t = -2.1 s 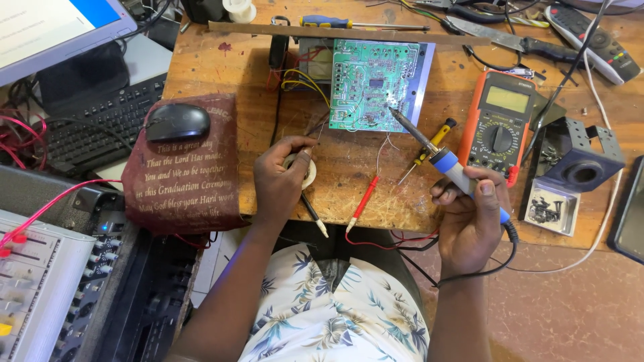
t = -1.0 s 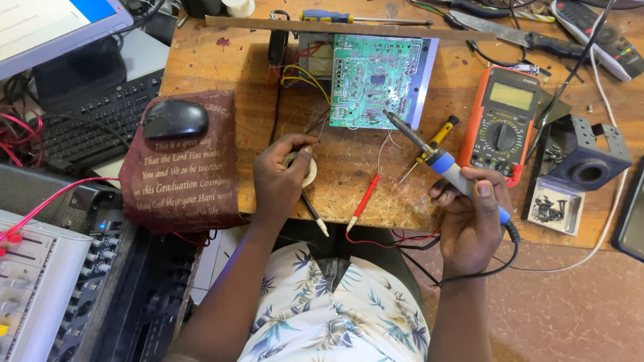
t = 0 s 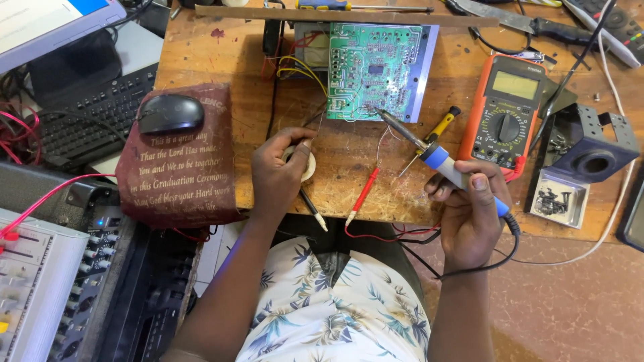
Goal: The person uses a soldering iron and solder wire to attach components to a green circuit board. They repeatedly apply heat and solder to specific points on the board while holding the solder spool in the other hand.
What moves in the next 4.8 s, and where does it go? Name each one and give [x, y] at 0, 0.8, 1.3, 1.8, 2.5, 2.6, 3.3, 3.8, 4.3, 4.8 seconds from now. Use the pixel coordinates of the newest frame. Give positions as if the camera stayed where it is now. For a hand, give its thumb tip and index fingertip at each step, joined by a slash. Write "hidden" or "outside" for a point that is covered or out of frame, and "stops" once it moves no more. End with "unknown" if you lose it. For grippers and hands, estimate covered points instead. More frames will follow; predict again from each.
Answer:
blue and grey soldering iron: [438, 159] [441, 156] [451, 153] [450, 151] [451, 151] [450, 151] [447, 149] stops
white solder wire spool: [302, 165] [303, 163] [303, 165] [303, 166] [304, 164] [303, 165] [302, 165] [300, 161] [315, 159] [316, 160]
right hand: [478, 179]/[458, 165] [483, 179]/[463, 163] [492, 176]/[472, 160] [491, 174]/[472, 158] stops

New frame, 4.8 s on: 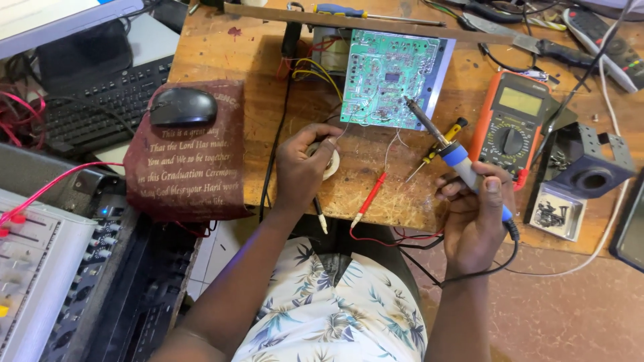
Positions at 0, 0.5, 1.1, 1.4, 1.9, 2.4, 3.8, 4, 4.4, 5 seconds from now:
blue and grey soldering iron: [455, 156] [455, 156] [455, 156] [455, 155] [455, 156] [462, 155] [465, 115] stops
right hand: [494, 182]/[477, 165] [494, 181]/[476, 165] [493, 182]/[475, 166] [493, 182]/[475, 166] [493, 182]/[475, 166] [503, 185]/[483, 158] [493, 145]/[484, 119] stops

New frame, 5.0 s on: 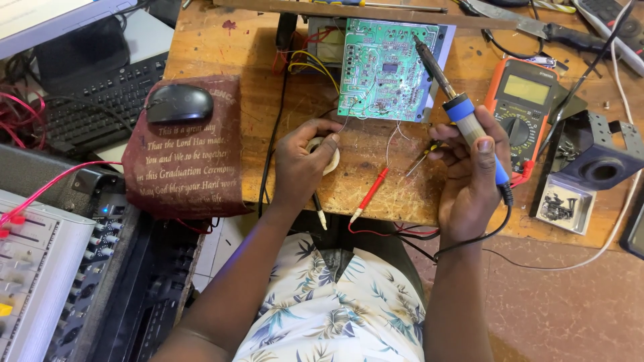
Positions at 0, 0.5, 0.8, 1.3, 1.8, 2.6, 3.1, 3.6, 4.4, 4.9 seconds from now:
blue and grey soldering iron: [460, 111] [472, 111] [462, 111] [474, 112] [471, 118] [455, 118] [436, 111] stops
white solder wire spool: [327, 157] [326, 156] [326, 157] [319, 149] [319, 99] hidden hidden hidden hidden [317, 81]
left hand: [336, 137]/[342, 133] [337, 138]/[341, 133] [336, 138]/[342, 133] [325, 128]/[330, 115] [332, 86]/[346, 75] [342, 50]/[352, 49] [340, 54]/[349, 48] [340, 54]/[351, 48] [331, 53]/[337, 48] [321, 57]/[331, 44]
right hand: [487, 141]/[478, 112] [499, 145]/[490, 114] [488, 142]/[479, 113] [501, 146]/[491, 114] [504, 147]/[490, 119] [484, 150]/[477, 121] [465, 146]/[463, 119] [466, 145]/[462, 118] [468, 145]/[465, 118] [471, 145]/[467, 118]

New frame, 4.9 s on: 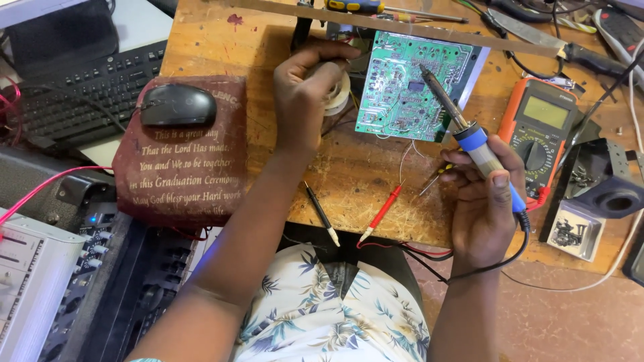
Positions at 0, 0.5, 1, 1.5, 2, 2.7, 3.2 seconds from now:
blue and grey soldering iron: [473, 141] [494, 148] [637, 230] outside [623, 221] [638, 244] [638, 244]
white solder wire spool: [336, 95] [337, 103] [342, 101] [344, 100] [341, 103] [339, 109] [328, 118]
green circuit board with attached panel: [414, 83] [414, 83] [414, 83] [414, 83] [414, 83] [415, 80] [400, 92]
left hand: [342, 69]/[355, 56] [344, 78]/[353, 81] [350, 78]/[361, 79] [351, 78]/[361, 78] [354, 77]/[365, 70] [367, 82]/[370, 38] [351, 109]/[347, 115]
right hand: [499, 175]/[492, 142] [531, 182]/[514, 149] outside outside [625, 270]/outside [534, 120]/[558, 89] [508, 83]/[514, 73]

